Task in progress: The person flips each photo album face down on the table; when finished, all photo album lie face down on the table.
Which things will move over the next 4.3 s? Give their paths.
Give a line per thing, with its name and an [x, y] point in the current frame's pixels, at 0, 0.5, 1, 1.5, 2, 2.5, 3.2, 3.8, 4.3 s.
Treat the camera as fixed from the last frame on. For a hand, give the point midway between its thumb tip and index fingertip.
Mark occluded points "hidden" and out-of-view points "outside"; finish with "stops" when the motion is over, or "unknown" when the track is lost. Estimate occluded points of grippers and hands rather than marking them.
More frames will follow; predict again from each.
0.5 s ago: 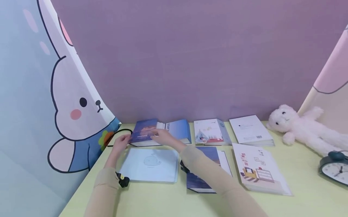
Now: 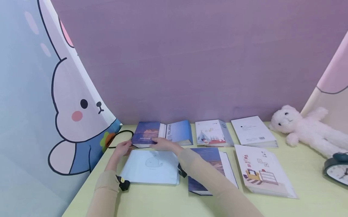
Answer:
small purple sunset photo album: [148, 133] [148, 133] [148, 130] [147, 126] [149, 126] [156, 125] [159, 126] [155, 129] [153, 131]
left hand: [129, 142] [132, 142] [132, 135] [133, 127] [138, 123] [150, 125] [152, 132] [144, 137] [137, 140]
right hand: [149, 142] [149, 144] [148, 143] [145, 139] [145, 129] [155, 124] [161, 124] [162, 130] [162, 136]

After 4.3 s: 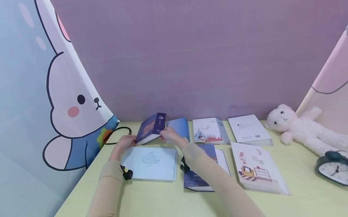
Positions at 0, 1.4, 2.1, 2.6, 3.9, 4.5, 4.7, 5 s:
left hand: [134, 137] [128, 138] [129, 141] [130, 134] [173, 130] [195, 134] [204, 137] [216, 141]
right hand: [159, 133] [152, 138] [152, 139] [153, 133] [203, 134] [229, 147] [235, 152] [240, 158]

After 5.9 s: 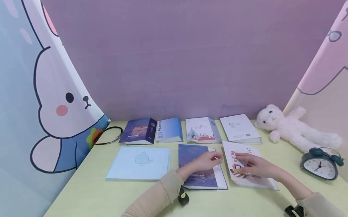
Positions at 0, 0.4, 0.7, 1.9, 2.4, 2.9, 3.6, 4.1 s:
white photo album with room illustration: [248, 165] [248, 165] [248, 165] [246, 161] [243, 158] [238, 153] [242, 153] [247, 151]
left hand: [223, 158] [226, 164] [227, 165] [229, 158] [229, 153] [230, 148] [234, 147] [239, 151]
right hand: [236, 163] [235, 165] [236, 168] [236, 161] [236, 158] [238, 155] [245, 149] [256, 144]

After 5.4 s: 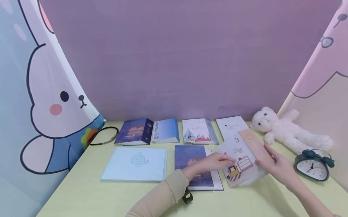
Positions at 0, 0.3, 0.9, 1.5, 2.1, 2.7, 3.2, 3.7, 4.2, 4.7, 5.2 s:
left hand: [234, 162] [228, 162] [226, 162] [225, 162] [223, 161] [223, 162] [224, 164] [227, 166] [210, 153] [185, 151] [177, 154]
right hand: [261, 152] [263, 154] [261, 161] [258, 165] [257, 165] [257, 165] [257, 166] [248, 153] [228, 150] [209, 153] [200, 161]

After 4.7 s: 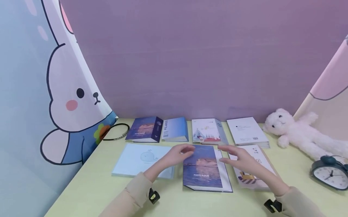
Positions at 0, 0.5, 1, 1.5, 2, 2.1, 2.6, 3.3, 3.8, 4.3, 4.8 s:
large purple sunset photo album: [204, 167] [204, 167] [204, 167] [205, 167] [203, 165] [202, 164] [200, 160] [196, 161] [196, 158] [199, 157] [206, 154]
left hand: [194, 150] [185, 153] [187, 159] [187, 162] [187, 156] [186, 154] [185, 147] [183, 143] [184, 139] [194, 140] [199, 142]
right hand: [218, 153] [208, 161] [208, 166] [207, 167] [205, 165] [204, 164] [199, 159] [192, 158] [193, 153] [199, 145] [209, 142]

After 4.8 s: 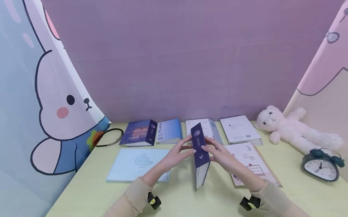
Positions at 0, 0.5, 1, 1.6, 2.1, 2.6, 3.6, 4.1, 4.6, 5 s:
large purple sunset photo album: [201, 155] [203, 158] [199, 162] [198, 166] stops
left hand: [192, 143] [194, 150] [190, 157] [186, 160] [185, 159] [180, 159] stops
right hand: [202, 142] [209, 143] [212, 150] [213, 159] [214, 168] [212, 168] unknown

